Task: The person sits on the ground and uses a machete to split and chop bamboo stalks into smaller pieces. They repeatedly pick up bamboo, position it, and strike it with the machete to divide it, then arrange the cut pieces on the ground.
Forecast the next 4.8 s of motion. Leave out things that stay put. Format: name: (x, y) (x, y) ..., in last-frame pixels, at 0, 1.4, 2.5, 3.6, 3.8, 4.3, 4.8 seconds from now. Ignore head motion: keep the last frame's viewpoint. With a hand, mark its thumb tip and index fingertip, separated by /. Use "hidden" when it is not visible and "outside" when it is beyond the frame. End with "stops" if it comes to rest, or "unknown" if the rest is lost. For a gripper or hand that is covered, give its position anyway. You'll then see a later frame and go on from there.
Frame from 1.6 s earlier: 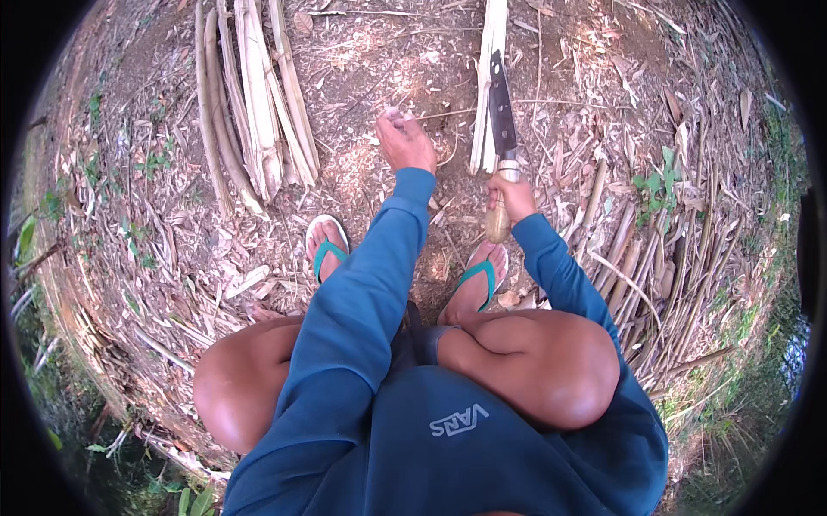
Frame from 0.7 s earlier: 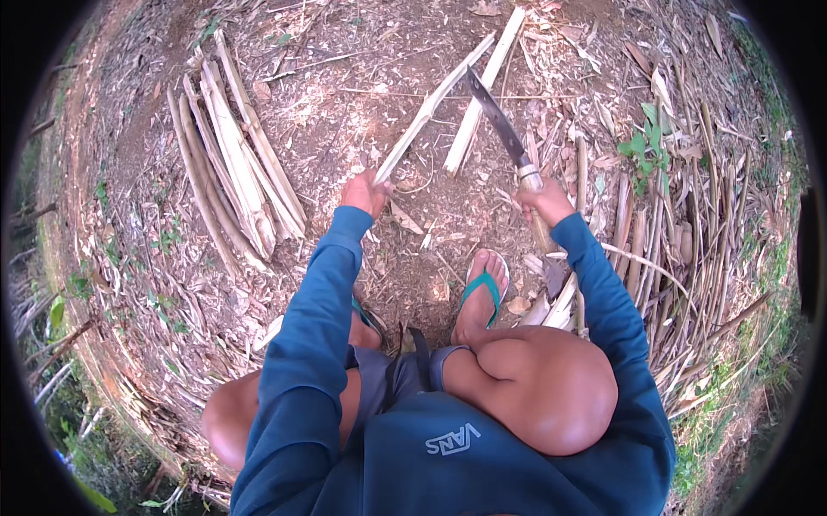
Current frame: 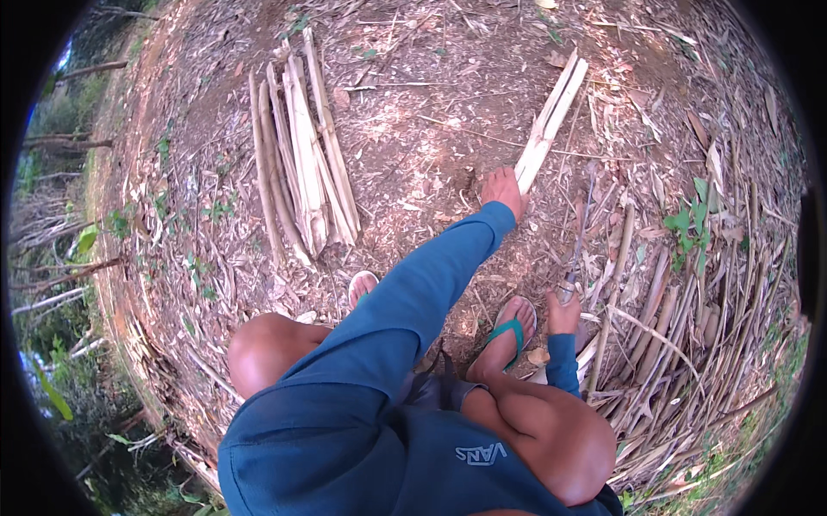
machete with wooden handle: (578, 245) (570, 240) (508, 186) stops
narrow pale bamboo strip: (545, 119) (304, 78) hidden hidden hidden hidden hidden
narrow pale bamboo strip: (553, 126) (310, 69) hidden hidden hidden hidden hidden
short grey-brown bamboo piece: hidden hidden (533, 399) (533, 399) (533, 399) (523, 397) (519, 412)
long green-backed bamboo slat: hidden hidden hidden (553, 364) (547, 366) (549, 365) (529, 390)
long pale bamboo slat: hidden hidden hidden (559, 384) (559, 384) (558, 383) (538, 411)
left hand: (529, 195)/(512, 176) (313, 155)/(287, 148) (493, 242)/(505, 210) (504, 225)/(516, 214) (520, 303)/(528, 294) (536, 385)/(529, 357) (521, 419)/(517, 410)
right hand: (552, 292)/(558, 295) (540, 282)/(557, 283) (557, 331)/(566, 313) (507, 401)/(513, 414) (504, 402)/(508, 412) (509, 414)/(512, 411) (491, 450)/(503, 439)

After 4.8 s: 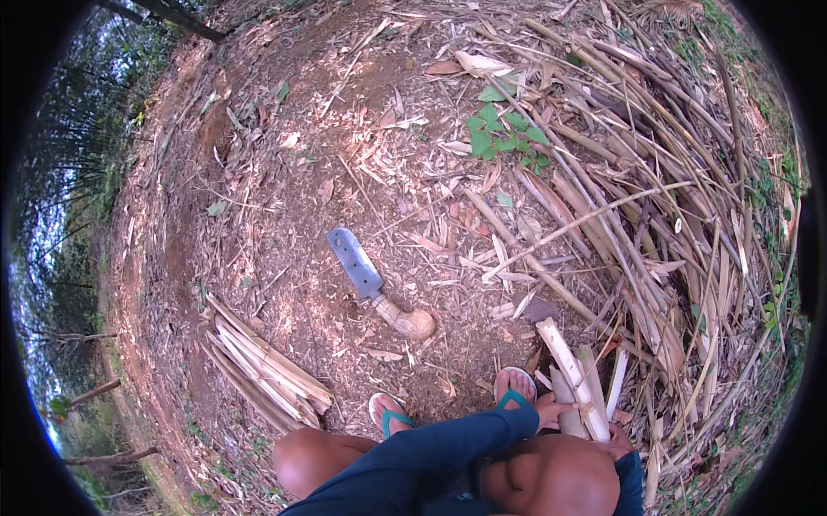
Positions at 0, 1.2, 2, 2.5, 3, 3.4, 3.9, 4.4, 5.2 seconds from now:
machete with wooden handle: (370, 286) (370, 286) (370, 286) (370, 286) (370, 286) (371, 272) (254, 296) (316, 303) (278, 211)
short grey-brown bamboo piece: (566, 402) (445, 380) (227, 339) (230, 355) (219, 344) (224, 354) (221, 356) (208, 349) (266, 263)
long green-backed bamboo slat: (571, 374) (531, 228) (277, 290) (264, 308) (256, 285) stops
long pale bamboo slat: (591, 381) (549, 242) (282, 266) (271, 292) (264, 261) stops
medium pointed bamboo slat: hidden hidden (323, 310) (315, 324) (239, 324) stops
left hand: (578, 403)/(575, 399) (483, 350)/(473, 337) (245, 323)/(246, 317) (252, 354)/(252, 346) (236, 338)/(231, 330) (243, 352)/(240, 345) (242, 354)/(238, 344) (236, 339)/(233, 329) (303, 252)/(300, 245)
right hand: (587, 446)/(595, 427) (525, 324)/(539, 306) (245, 279)/(273, 264) (236, 298)/(264, 290) (372, 286)/(385, 257) (391, 307)/(397, 280) (278, 342)/(283, 327) (341, 333)/(352, 327) (289, 295)/(294, 287)

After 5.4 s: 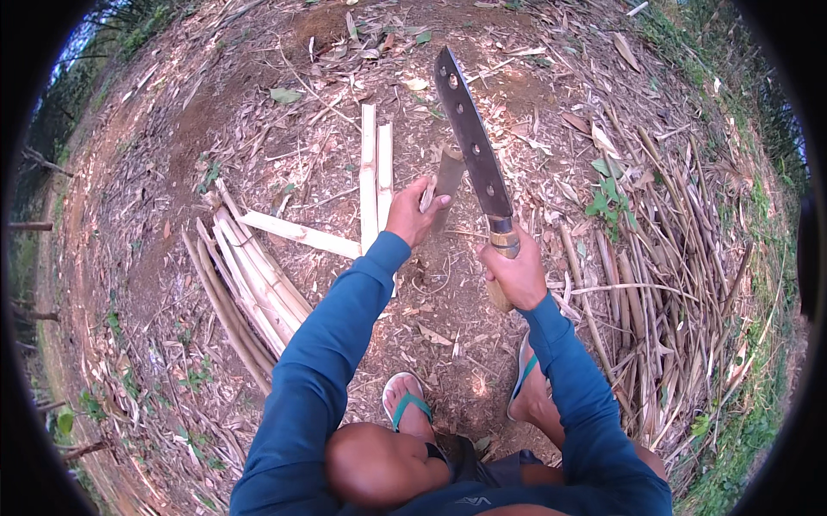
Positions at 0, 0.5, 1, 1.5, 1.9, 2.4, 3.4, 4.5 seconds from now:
machete with wooden handle: (485, 174) (490, 173) (481, 179) (554, 155) (480, 140) (470, 152) (473, 197) (491, 212)
short grey-brown bamboo piece: (447, 183) (444, 180) (447, 179) (478, 102) (437, 111) (447, 141) (460, 155) (414, 162)
left hand: (446, 195)/(437, 184) (443, 201)/(435, 188) (451, 200)/(444, 187) (461, 163)/(447, 143) (390, 292)/(391, 289) (382, 284)/(393, 307) (372, 270)/(385, 282) (442, 200)/(428, 200)
right hand: (479, 242)/(486, 235) (480, 252)/(486, 244) (479, 255)/(485, 251) (504, 239)/(512, 220) (473, 197)/(483, 195) (465, 200)/(471, 202) (469, 245)/(476, 249) (466, 222)/(472, 213)

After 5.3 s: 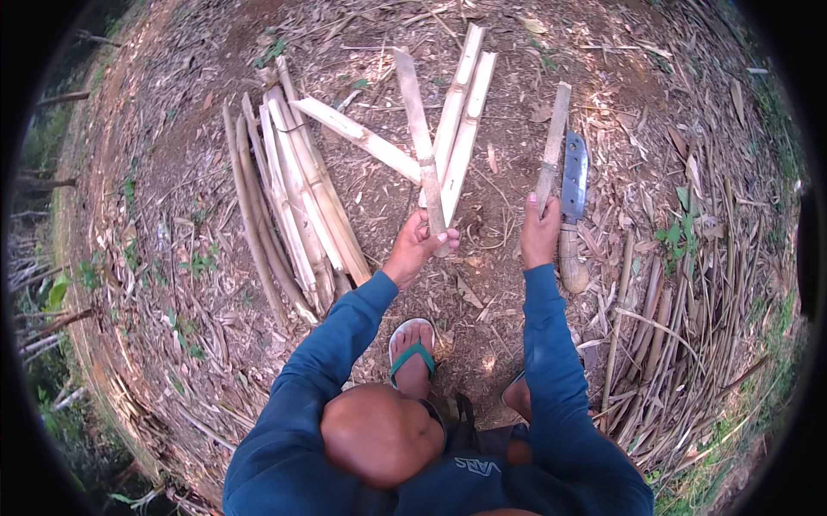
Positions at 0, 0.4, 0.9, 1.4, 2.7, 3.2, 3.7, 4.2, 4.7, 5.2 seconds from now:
machete with wooden handle: (574, 200) (574, 200) (574, 200) (574, 200) (617, 235) (583, 244) (613, 218) (717, 106) (641, 102) (663, 107)
short grey-brown bamboo piece: (421, 148) (330, 225) (302, 218) (302, 218) (302, 218) hidden hidden hidden hidden hidden
short split bamboo strip: (553, 148) (362, 199) (323, 205) hidden hidden hidden hidden hidden hidden hidden
long green-backed bamboo slat: (468, 135) (468, 135) (468, 135) (468, 135) (483, 170) (450, 175) (513, 56) (535, 92) (545, 97) (569, 112)
left hand: (444, 233)/(441, 219) (361, 275)/(353, 264) (316, 291)/(293, 281) (412, 250)/(407, 237) (454, 262)/(438, 249) (472, 153)/(454, 137) (540, 82)/(532, 71) (544, 128)/(531, 116) (549, 127)/(537, 116) (582, 144)/(574, 123)
right hand: (534, 196)/(538, 206) (382, 249)/(390, 241) (339, 271)/(342, 263) (459, 225)/(457, 228) (625, 256)/(619, 256) (564, 274)/(558, 269) (592, 253)/(592, 255) (681, 243)/(689, 211) (613, 215)/(615, 200) (645, 216)/(648, 197)

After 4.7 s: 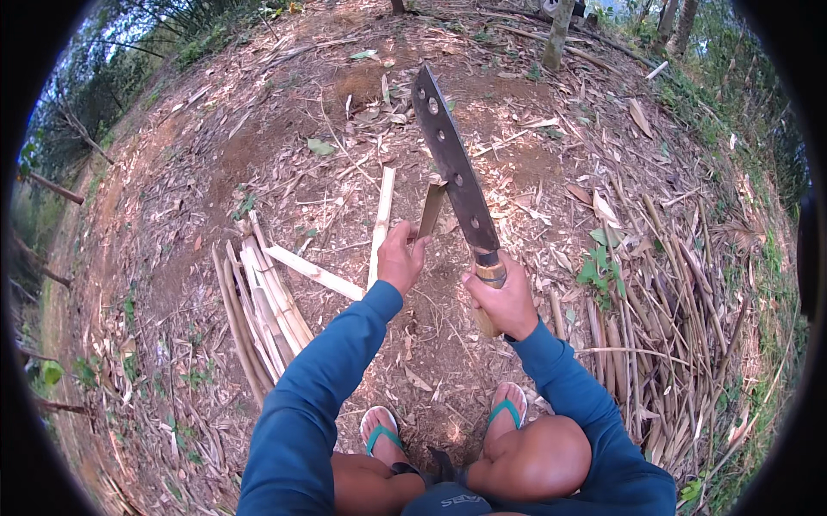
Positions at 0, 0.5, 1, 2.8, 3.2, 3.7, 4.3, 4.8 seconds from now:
machete with wooden handle: (465, 193) (476, 188) (499, 218) (556, 179) (504, 175) (520, 156) (527, 191) (636, 202)
long green-backed bamboo slat: (430, 217) (447, 221) (442, 227) (484, 160) (461, 192) (470, 180) (478, 194) (482, 189)
left hand: (426, 238)/(416, 234) (448, 241)/(438, 229) (452, 245)/(448, 240) (457, 211)/(449, 205) (444, 279)/(422, 260) (506, 220)/(526, 223) (455, 213)/(448, 205) (492, 166)/(471, 149)
right hand: (464, 278)/(468, 267) (478, 267)/(485, 254) (488, 292)/(488, 292) (526, 258)/(536, 250) (497, 233)/(505, 235) (510, 205)/(516, 211) (519, 248)/(528, 252) (592, 164)/(575, 160)

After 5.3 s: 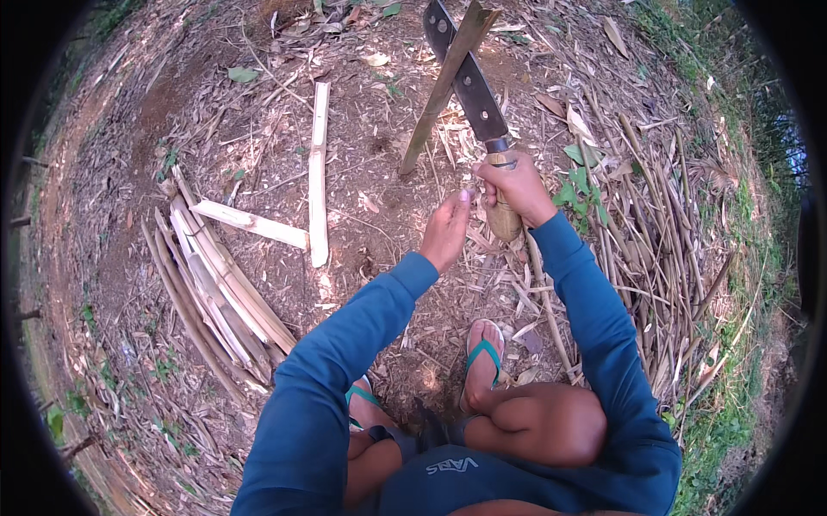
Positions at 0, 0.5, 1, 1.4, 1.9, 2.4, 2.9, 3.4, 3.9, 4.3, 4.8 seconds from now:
machete with wooden handle: (481, 114) (501, 176) (481, 224) (437, 242) stops
long green-backed bamboo slat: (442, 88) (416, 110) (416, 110) (342, 177) (500, 147) (444, 146) (326, 334) (222, 303) (198, 322) stops
thin split bamboo strip: hidden (503, 145) (503, 145) (503, 145) (525, 139) (474, 143) (329, 339) (218, 299) (212, 313) stops
left hand: (464, 197)/(467, 191) (516, 224)/(535, 224) (365, 210)/(349, 196) (329, 202)/(321, 190) (480, 168)/(476, 152) (411, 163)/(417, 147) (310, 353)/(298, 318) (241, 351)/(251, 336) (238, 362)/(232, 355) (245, 364)/(230, 362) (266, 346)/(258, 338)
right hand: (475, 169)/(483, 178) (514, 209)/(523, 208) (485, 266)/(498, 260) (454, 285)/(467, 266) (462, 289)/(467, 269) (493, 205)/(502, 182) (417, 315)/(411, 300) (232, 315)/(247, 310) (234, 343)/(246, 324) (282, 262)/(290, 249) (275, 239)/(277, 231)

